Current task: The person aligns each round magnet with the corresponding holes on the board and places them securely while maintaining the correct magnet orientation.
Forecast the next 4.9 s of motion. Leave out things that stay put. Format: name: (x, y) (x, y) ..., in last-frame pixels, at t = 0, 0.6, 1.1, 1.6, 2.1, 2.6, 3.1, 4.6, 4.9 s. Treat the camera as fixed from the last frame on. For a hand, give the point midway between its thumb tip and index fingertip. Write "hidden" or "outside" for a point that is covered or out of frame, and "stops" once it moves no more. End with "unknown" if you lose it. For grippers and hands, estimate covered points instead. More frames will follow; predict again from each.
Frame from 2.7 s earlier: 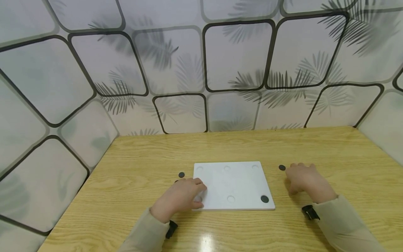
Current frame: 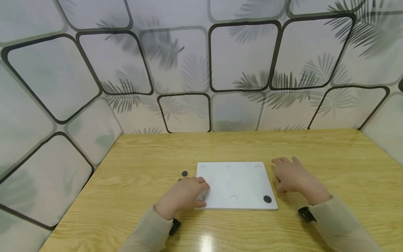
round black magnet: hidden (289, 193) (288, 192) (287, 191) (284, 190) (278, 184) (273, 177) (261, 167) (258, 167)
right hand: (282, 186) (287, 186) (288, 193) (289, 193) (288, 193) (282, 185) (276, 178) (264, 169) (261, 168)

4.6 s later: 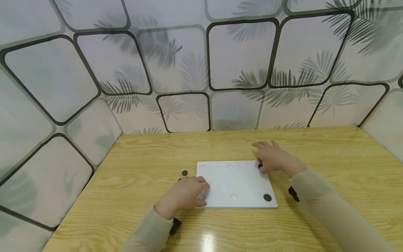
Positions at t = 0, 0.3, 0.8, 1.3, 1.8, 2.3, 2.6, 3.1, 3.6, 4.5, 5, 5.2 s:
right hand: (264, 167) (261, 167) (260, 167) (259, 167) (260, 166) (259, 166) (260, 167) (266, 166) (271, 165) (276, 166) (279, 167) (280, 167)

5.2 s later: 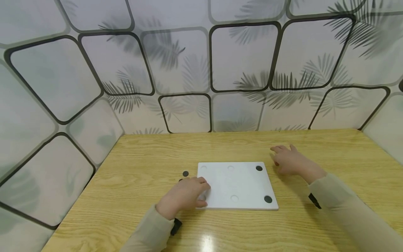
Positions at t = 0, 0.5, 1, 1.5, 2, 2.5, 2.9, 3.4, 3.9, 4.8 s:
right hand: (281, 169) (282, 168) (283, 169) (283, 170) (284, 169) (286, 170) (287, 171) stops

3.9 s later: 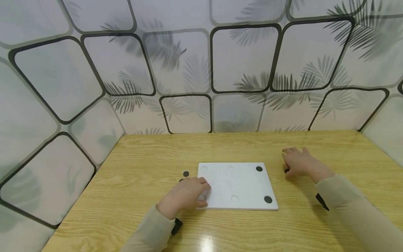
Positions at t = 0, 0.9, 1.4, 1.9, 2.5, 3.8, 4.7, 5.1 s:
round black magnet: (287, 171) (285, 172) (282, 173) (279, 174) (277, 174) (266, 179) (247, 191) (242, 195)
right hand: (289, 172) (287, 173) (285, 175) (281, 177) (281, 177) (271, 180) (250, 193) (245, 195)

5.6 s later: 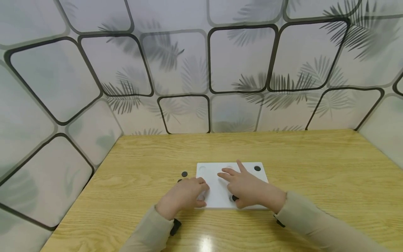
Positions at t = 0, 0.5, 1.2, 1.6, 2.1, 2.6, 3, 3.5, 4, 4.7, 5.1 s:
right hand: (238, 198) (237, 199) (238, 200) (237, 200) (236, 195) (237, 191) (243, 189) (250, 188) (258, 190) (259, 200) (260, 200)

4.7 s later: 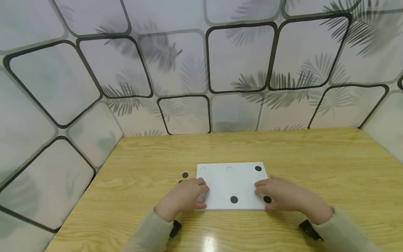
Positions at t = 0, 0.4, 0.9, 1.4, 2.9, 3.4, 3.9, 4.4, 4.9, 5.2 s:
left hand: (207, 200) (207, 200) (207, 200) (206, 200) (188, 186) (183, 192) (180, 196) stops

